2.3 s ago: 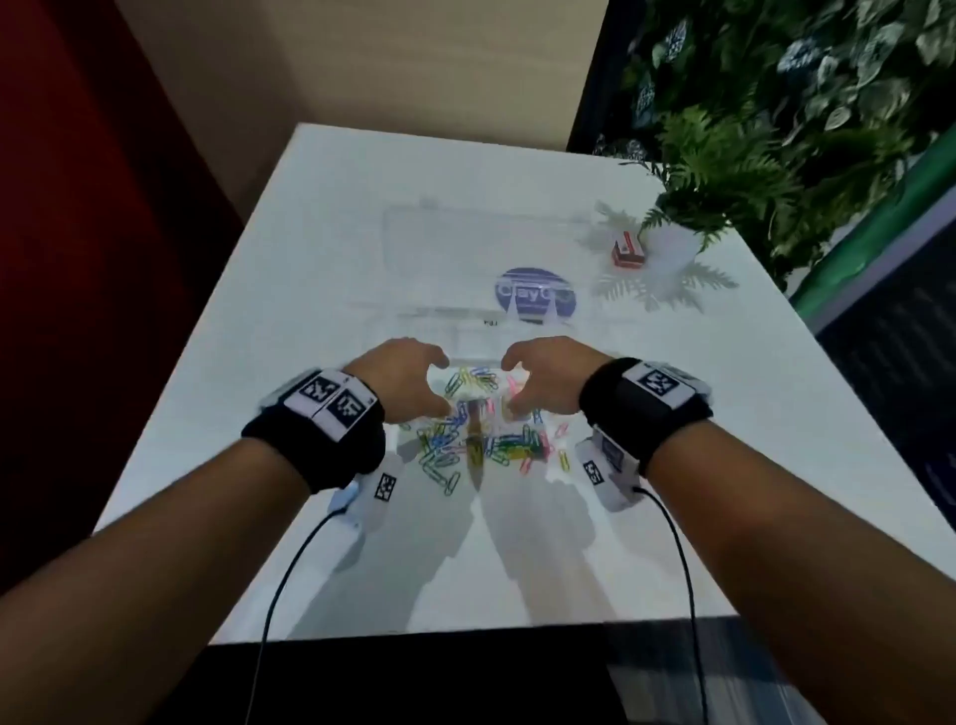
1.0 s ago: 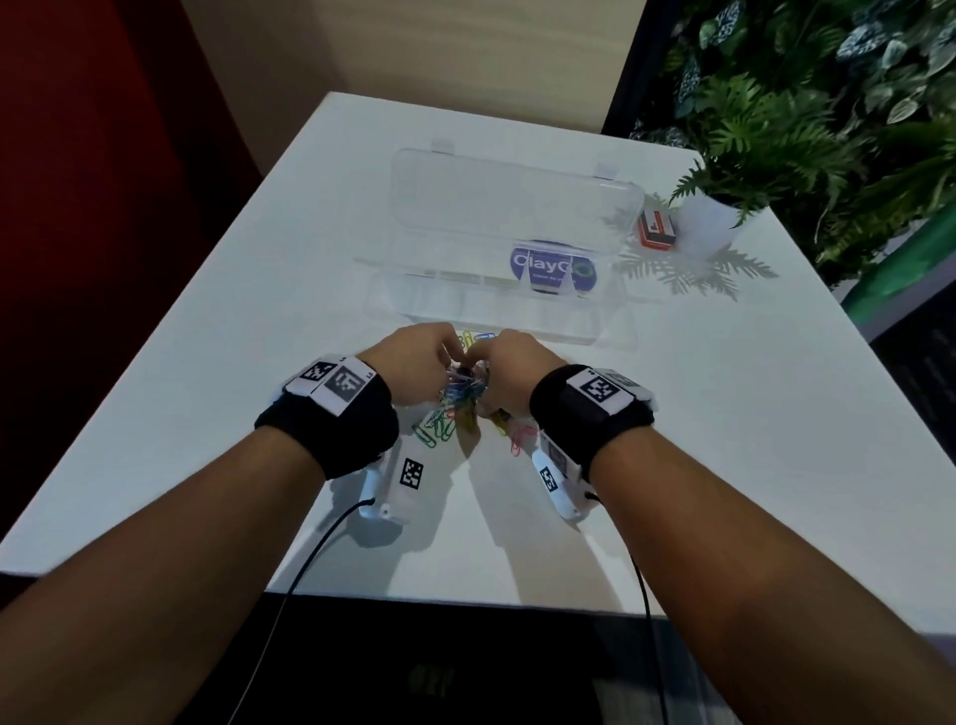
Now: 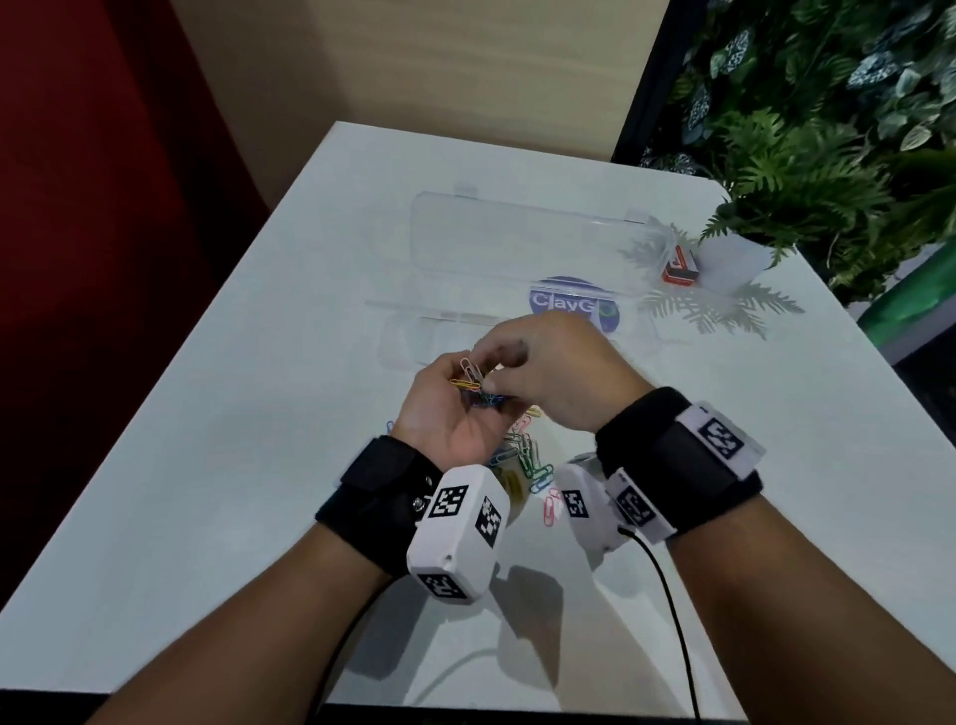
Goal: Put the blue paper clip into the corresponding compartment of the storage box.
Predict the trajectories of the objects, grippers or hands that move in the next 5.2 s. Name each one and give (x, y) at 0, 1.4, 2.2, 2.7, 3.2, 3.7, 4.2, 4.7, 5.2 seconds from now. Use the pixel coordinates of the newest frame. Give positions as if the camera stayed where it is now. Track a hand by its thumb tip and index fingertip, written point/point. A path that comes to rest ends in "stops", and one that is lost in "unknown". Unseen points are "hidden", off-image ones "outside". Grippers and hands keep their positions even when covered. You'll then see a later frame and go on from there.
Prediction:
bunch of mixed-color paper clips: (478, 387) (452, 345) (453, 337) (454, 335) (454, 334) (449, 328) (462, 338) (454, 335) (457, 316)
left hand: (481, 353)/(513, 353) (451, 297)/(481, 305) (449, 289)/(494, 298) (456, 292)/(504, 308) (458, 295)/(507, 306) (439, 280)/(491, 289) (457, 292)/(501, 296) (444, 293)/(503, 306) (442, 277)/(502, 290)
right hand: (486, 384)/(469, 367) (454, 327)/(442, 324) (461, 321)/(445, 312) (454, 325)/(442, 316) (487, 298)/(495, 297) (524, 299)/(520, 295) (473, 310)/(466, 304) (479, 309)/(464, 310) (479, 296)/(481, 300)

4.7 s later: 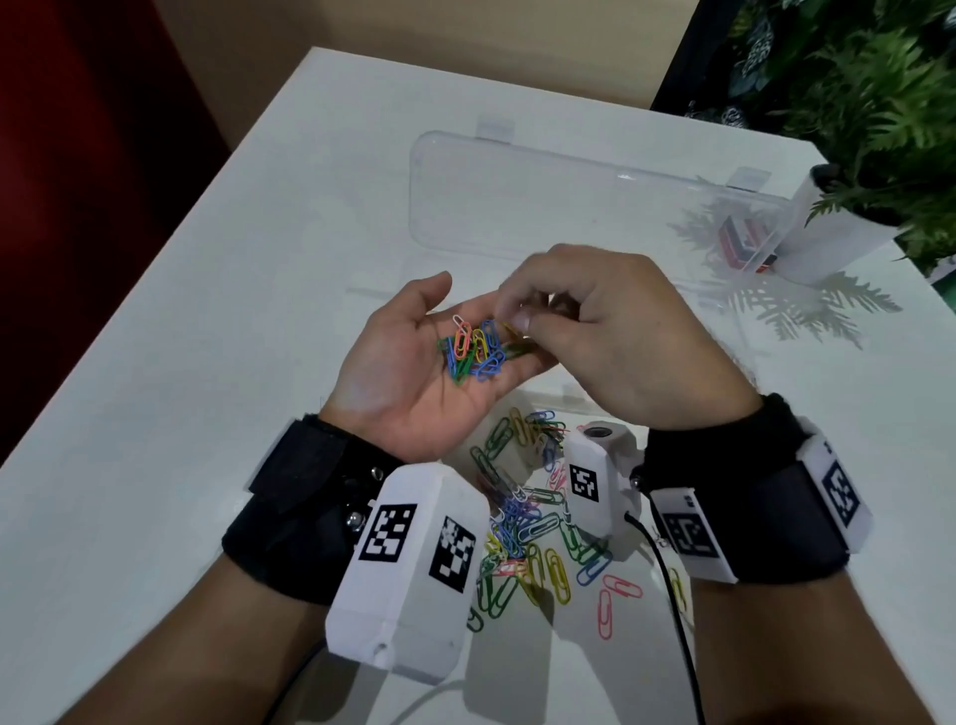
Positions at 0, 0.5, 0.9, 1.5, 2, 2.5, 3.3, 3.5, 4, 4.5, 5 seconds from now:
bunch of mixed-color paper clips: (474, 350) (478, 320) (493, 299) (461, 282) (448, 274) (429, 259) (411, 272) (417, 273) (421, 274) (423, 273) (515, 265)
blue paper clip: hidden (498, 312) (519, 278) hidden hidden hidden (614, 390) stops
left hand: (461, 287)/(549, 309) (457, 262)/(543, 282) (485, 246)/(554, 250) (457, 229)/(518, 233) (441, 217)/(512, 220) (417, 201)/(486, 206) (393, 217)/(455, 226) (398, 219)/(458, 231) (402, 223)/(462, 234) (410, 219)/(471, 226) (513, 205)/(581, 213)
right hand: (514, 314)/(493, 317) (517, 296)/(521, 303) (540, 270)/(541, 279) (658, 274)/(652, 278) (662, 286)/(652, 295) (589, 286)/(583, 286) (513, 315)/(526, 319) (529, 321)/(537, 318) (551, 316)/(558, 342) (585, 291)/(593, 289) (631, 268)/(643, 267)

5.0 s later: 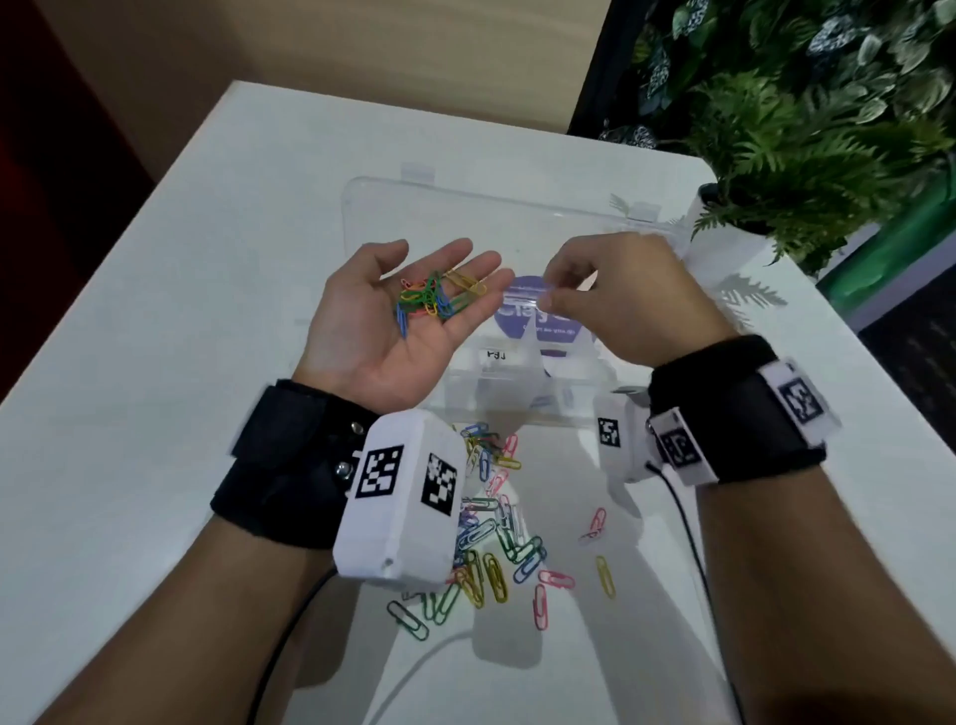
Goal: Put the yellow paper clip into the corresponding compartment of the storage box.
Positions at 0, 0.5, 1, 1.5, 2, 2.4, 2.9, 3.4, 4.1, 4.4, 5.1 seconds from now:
bunch of mixed-color paper clips: (430, 297) (440, 323) (451, 330) (455, 328) (453, 330) (451, 332) (459, 327) (468, 339) (464, 346) (343, 279) (415, 319)
blue paper clip: hidden (461, 325) (481, 319) (549, 370) (549, 370) (549, 370) (549, 370) (549, 370) hidden hidden hidden
yellow paper clips: hidden hidden hidden hidden hidden hidden (462, 319) (472, 334) (487, 305) (479, 292) hidden
white paper clip: hidden hidden hidden hidden hidden hidden hidden hidden (465, 337) (344, 272) (416, 312)
left hand: (422, 244)/(486, 248) (437, 273)/(497, 281) (444, 287)/(498, 283) (420, 265)/(490, 281) (404, 270)/(499, 288) (415, 271)/(513, 285) (447, 285)/(498, 284) (464, 295)/(522, 300) (464, 300)/(517, 305) (335, 230)/(395, 222) (404, 263)/(469, 268)
right hand: (538, 291)/(549, 289) (452, 337)/(460, 328) (491, 307)/(490, 316) (537, 310)/(539, 304) (420, 353)/(413, 338) (477, 318)/(454, 315) (560, 306)/(552, 310) (501, 311)/(513, 320) (486, 303)/(486, 309) (488, 301)/(481, 301) (429, 283)/(405, 282)

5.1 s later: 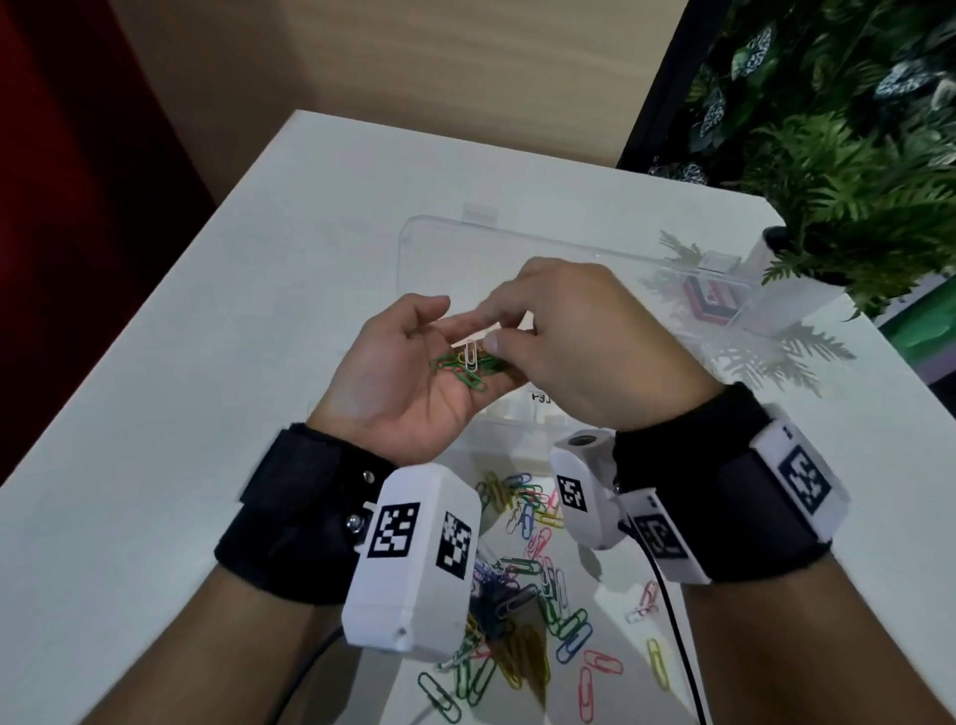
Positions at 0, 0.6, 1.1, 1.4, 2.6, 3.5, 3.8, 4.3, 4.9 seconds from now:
bunch of mixed-color paper clips: (469, 363) (461, 368) (460, 363) (463, 366) (426, 353) (417, 353) (402, 347) stops
yellow paper clip: hidden (464, 346) (468, 317) (482, 309) (488, 404) stops
green paper clips: hidden hidden hidden hidden (448, 351) hidden hidden (442, 317) (459, 295)
white paper clip: (471, 356) (460, 360) (457, 357) (461, 358) (426, 344) (422, 343) (409, 336) (418, 336) (407, 323)
pink paper clips: hidden hidden hidden (492, 350) hidden hidden hidden hidden (440, 331)
left hand: (462, 303)/(530, 313) (458, 298)/(514, 320) (456, 301)/(511, 317) (468, 309)/(528, 323) (411, 277)/(490, 312) (412, 291)/(482, 316) (394, 287)/(462, 297) (408, 290)/(472, 310) (399, 287)/(466, 307)
right hand: (487, 326)/(461, 324) (476, 343)/(475, 348) (481, 320)/(482, 322) (503, 317)/(492, 310) (454, 321)/(448, 321) (443, 344)/(434, 344) (435, 330)/(439, 336) (433, 321)/(438, 329) (442, 295)/(448, 309)

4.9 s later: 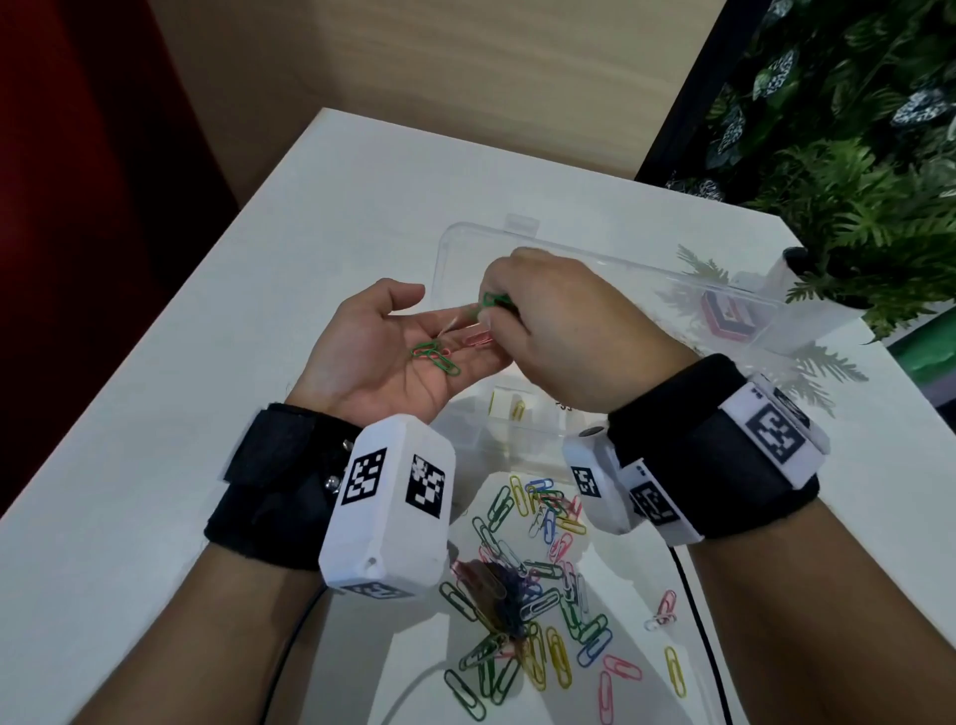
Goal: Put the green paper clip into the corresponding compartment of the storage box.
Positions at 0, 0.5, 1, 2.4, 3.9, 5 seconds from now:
bunch of mixed-color paper clips: (441, 351) (343, 303) (418, 322) hidden hidden hidden
green paper clips: (497, 302) (469, 343) (453, 401) stops
green paper clips: (435, 356) (338, 311) (414, 326) (440, 290) hidden hidden
white paper clip: (447, 327) (351, 294) (427, 311) (434, 328) (488, 340) (523, 362)
pink paper clips: (478, 336) (376, 275) hidden hidden (473, 347) hidden
left hand: (440, 291)/(506, 315) (322, 242)/(391, 247) (392, 257)/(468, 264) (393, 263)/(471, 289) (489, 323)/(534, 289) (503, 301)/(562, 321)
right hand: (482, 301)/(486, 315) (461, 348)/(457, 353) (424, 335)/(431, 337) (441, 294)/(428, 292) (510, 305)/(505, 310) (671, 369)/(690, 383)

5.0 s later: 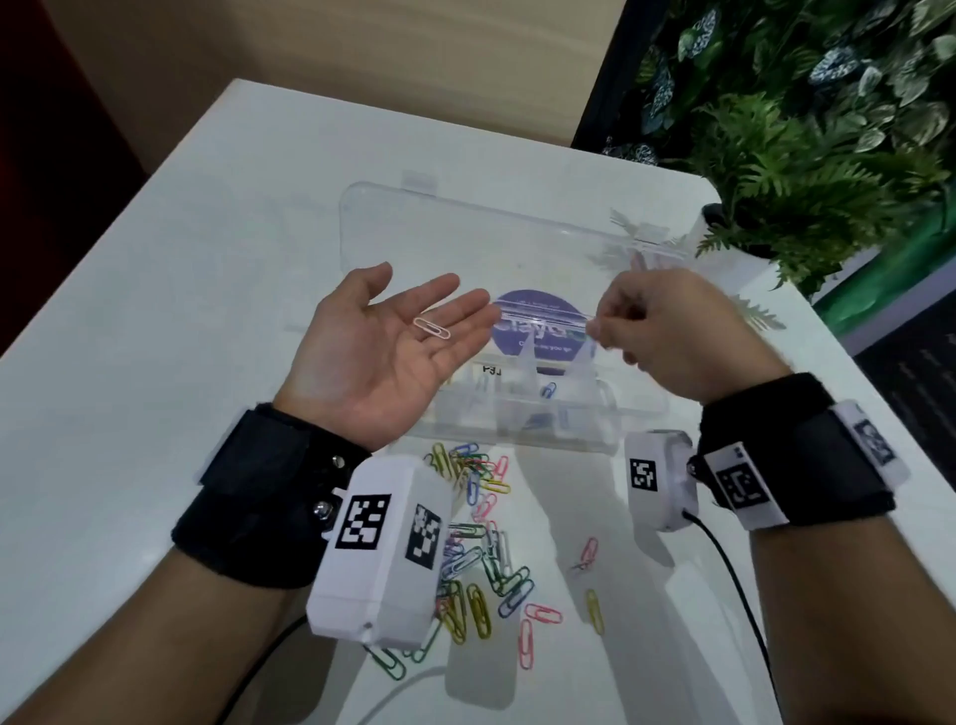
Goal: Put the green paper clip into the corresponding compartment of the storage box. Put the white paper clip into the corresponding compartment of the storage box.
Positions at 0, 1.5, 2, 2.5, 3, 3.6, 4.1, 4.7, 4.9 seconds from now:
pile of colored paper clips: (474, 544) (474, 544) (459, 550) (456, 533) (441, 548) (462, 523) stops
bunch of blue, white and green paper clips: hidden hidden hidden hidden (428, 529) (459, 474) (440, 299) (420, 319) (419, 320)
left hand: (403, 264)/(470, 283) (434, 294)/(446, 303) (440, 612)/(444, 459) (416, 581)/(420, 464) (400, 559)/(406, 488) (423, 407)/(427, 414) (414, 275)/(485, 278) (409, 283)/(471, 271) (404, 276)/(462, 265)
right hand: (583, 325)/(599, 337) (496, 408)/(509, 387) (543, 625)/(537, 473) (483, 603)/(475, 463) (429, 575)/(408, 517) (489, 473)/(474, 473) (438, 318)/(417, 306) (469, 286)/(442, 278) (461, 294)/(447, 282)

